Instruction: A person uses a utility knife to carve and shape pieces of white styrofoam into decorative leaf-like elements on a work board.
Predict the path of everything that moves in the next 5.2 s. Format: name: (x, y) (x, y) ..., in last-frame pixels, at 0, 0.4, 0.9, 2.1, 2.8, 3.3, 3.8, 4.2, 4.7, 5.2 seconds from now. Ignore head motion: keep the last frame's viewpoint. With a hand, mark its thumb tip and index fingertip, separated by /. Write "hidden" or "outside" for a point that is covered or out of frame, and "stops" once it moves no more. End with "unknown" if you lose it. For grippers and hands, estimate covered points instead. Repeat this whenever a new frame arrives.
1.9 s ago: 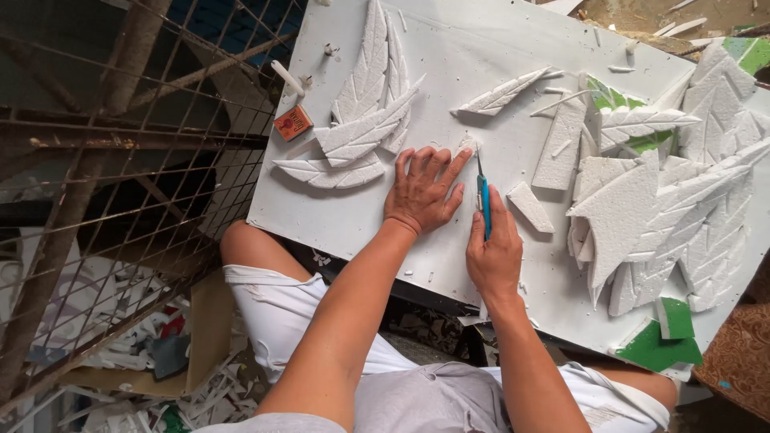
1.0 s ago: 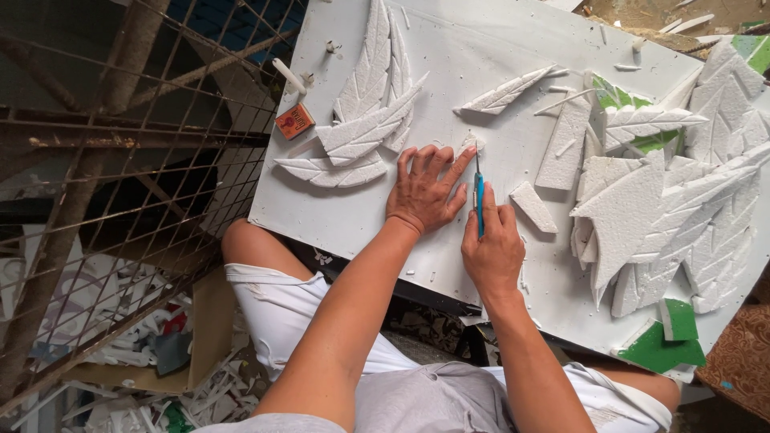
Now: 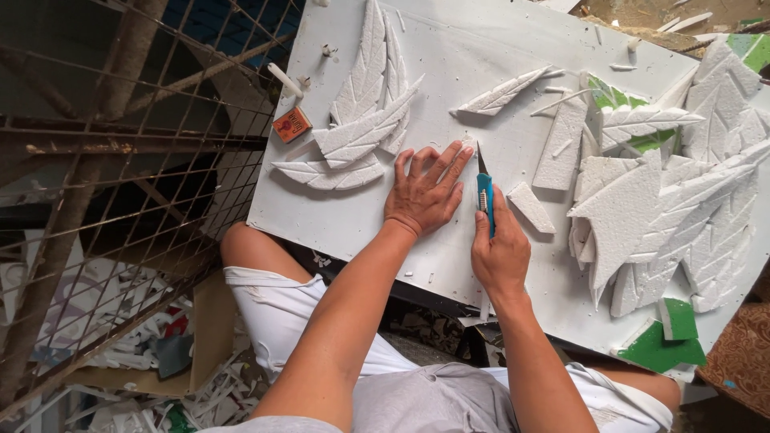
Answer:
blue utility knife: (485, 190) (480, 191) (479, 189) (515, 145) (490, 140) (513, 135) (538, 209) (557, 224) (554, 230) (543, 218)
small carved styrofoam leaf: (468, 146) (466, 145) (467, 144) (465, 152) (464, 156) (493, 139) (511, 120) stops
plain tapered styrofoam piece: (531, 207) (531, 207) (531, 207) (531, 207) (531, 207) (531, 207) (531, 207) (531, 207) (526, 232) (472, 202)
thin styrofoam strip: (485, 306) (485, 306) (485, 306) (485, 306) (485, 306) (485, 306) (485, 306) (485, 306) (435, 340) hidden
left hand: (458, 184)/(470, 149) (458, 185)/(471, 149) (457, 185)/(471, 148) (456, 186)/(459, 147) (458, 185)/(452, 144) (457, 186)/(451, 145) (457, 187)/(458, 148) (456, 185)/(478, 151) (478, 278)/(475, 271) (452, 201)/(438, 174)
right hand: (481, 210)/(493, 183) (476, 211)/(488, 187) (474, 211)/(485, 185) (485, 156)/(510, 148) (483, 164)/(493, 148) (512, 161)/(523, 150) (527, 223)/(542, 224) (515, 240)/(536, 236) (530, 243)/(550, 236) (517, 233)/(527, 233)

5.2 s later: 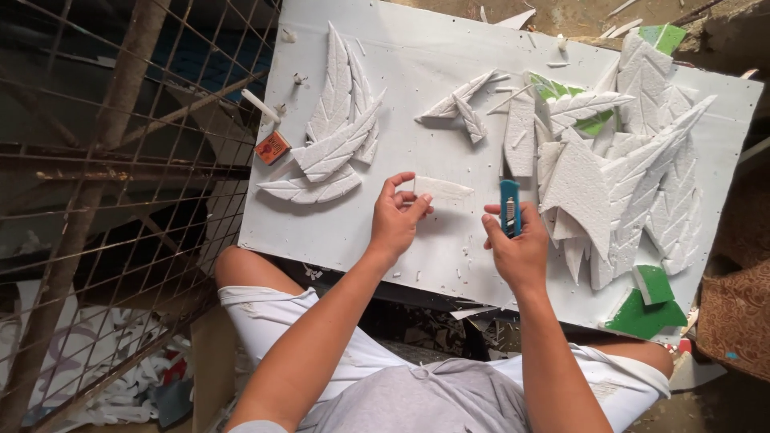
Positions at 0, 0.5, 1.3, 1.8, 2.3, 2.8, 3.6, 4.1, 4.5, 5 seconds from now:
blue utility knife: (509, 200) (493, 172) (481, 190) (458, 177) (453, 169) (450, 167) (445, 166) stops
plain tapered styrofoam piece: (443, 192) (454, 183) (432, 170) (436, 166) (434, 155) stops
left hand: (428, 198)/(412, 176) (442, 195)/(425, 183) (416, 152)/(415, 133) (429, 182)/(429, 154) (427, 175)/(427, 145) (428, 172)/(425, 140) (430, 173)/(427, 140) stops
right hand: (489, 217)/(498, 216) (467, 188)/(476, 189) (476, 207)/(479, 194) (467, 204)/(466, 171) (456, 190)/(459, 161) (457, 194)/(458, 164) (456, 195)/(453, 163) stops

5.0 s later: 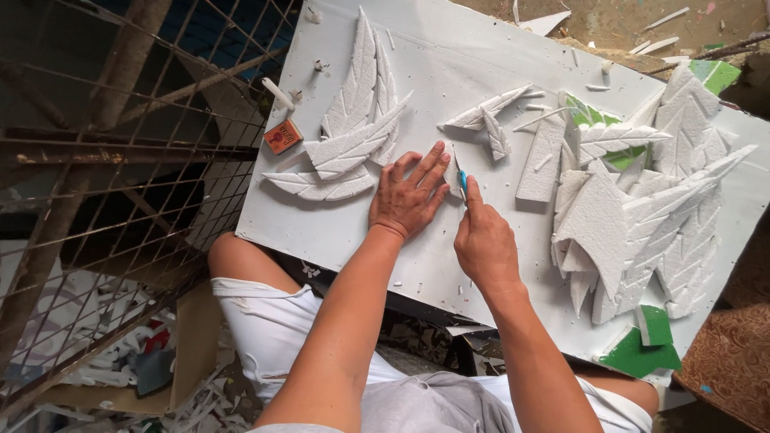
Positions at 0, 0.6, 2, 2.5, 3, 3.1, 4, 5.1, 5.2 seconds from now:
blue utility knife: (462, 182) (465, 198) (483, 249) (492, 192) (510, 231) (503, 209) (472, 197) (468, 192) (468, 192)
left hand: (445, 185)/(450, 155) (446, 186)/(449, 155) (446, 188)/(454, 157) (441, 191)/(438, 167) (451, 197)/(433, 184) (447, 194)/(434, 185) (443, 202)/(460, 169) stops
right hand: (471, 214)/(471, 178) (472, 235)/(473, 199) (481, 273)/(491, 238) (485, 212)/(495, 206) (489, 241)/(493, 249) (484, 224)/(487, 222) (468, 228)/(484, 190) (468, 226)/(477, 189) (467, 226)/(477, 189)

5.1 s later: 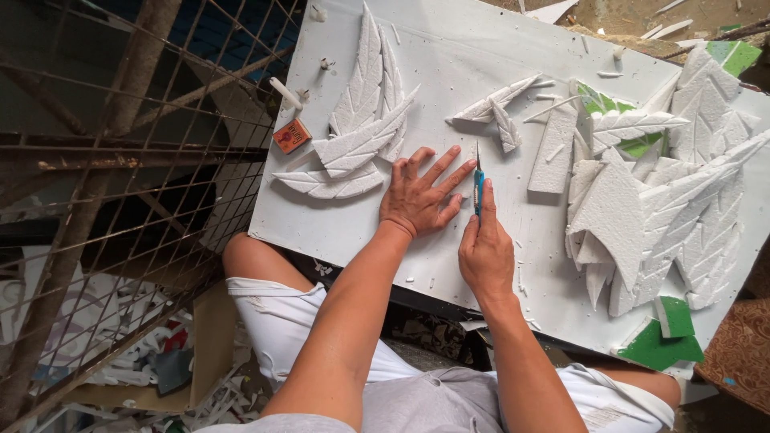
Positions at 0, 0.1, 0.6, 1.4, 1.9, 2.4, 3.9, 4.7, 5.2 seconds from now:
blue utility knife: (479, 185) (478, 186) (478, 184) (480, 183) (479, 178) (479, 177) (501, 206) (478, 184) (521, 178)
right hand: (479, 220)/(488, 182) (478, 220)/(487, 182) (479, 221)/(488, 183) (481, 220)/(487, 178) (480, 214)/(487, 175) (478, 211)/(485, 172) (495, 230)/(509, 192) (474, 223)/(484, 184) (504, 199)/(514, 198)

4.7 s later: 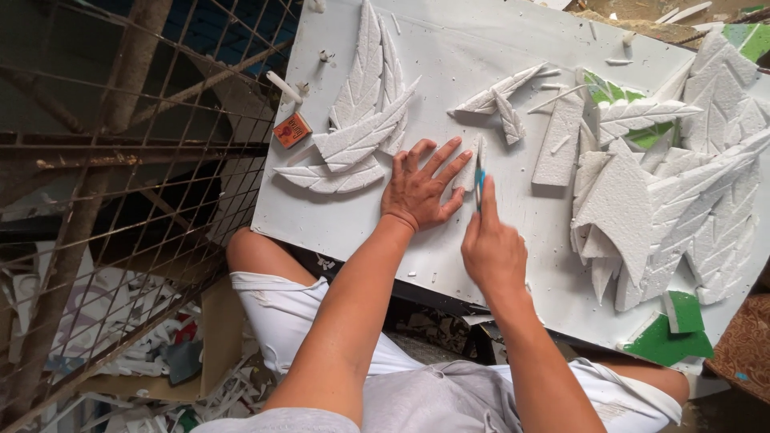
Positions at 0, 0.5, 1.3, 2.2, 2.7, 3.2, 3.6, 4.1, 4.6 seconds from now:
blue utility knife: (480, 178) (525, 171) (536, 247) (499, 156) (541, 152) (516, 164) (521, 166) (510, 168) (513, 155)
left hand: (458, 190)/(471, 153) (454, 190)/(462, 155) (458, 190)/(460, 162) (446, 187)/(452, 162) (444, 186)/(450, 161) (443, 177)/(458, 152) (446, 179)/(451, 145) (449, 176)/(454, 153) (448, 171)/(454, 147)
right hand: (476, 218)/(486, 178) (507, 193)/(517, 192) (505, 261)/(518, 266) (479, 174)/(497, 171) (511, 172)/(520, 173) (492, 184)/(504, 184) (494, 185)/(505, 185) (481, 186)/(494, 189) (492, 170)/(503, 172)

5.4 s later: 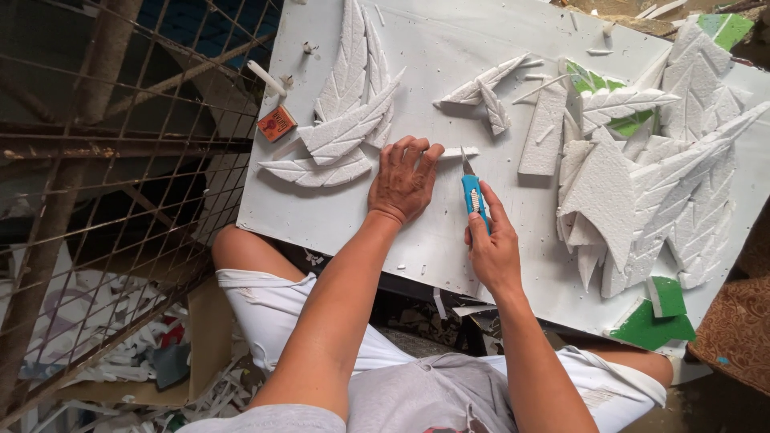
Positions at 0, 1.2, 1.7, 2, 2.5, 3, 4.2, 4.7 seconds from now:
blue utility knife: (473, 195) (471, 193) (468, 188) (469, 189) (468, 195) (464, 195) (491, 179) (470, 136)
right hand: (477, 215)/(480, 183) (475, 212)/(477, 180) (472, 205)/(474, 173) (474, 208)/(476, 175) (471, 220)/(474, 181) (468, 220)/(468, 182) (471, 196)/(494, 171) (463, 154)/(475, 125)

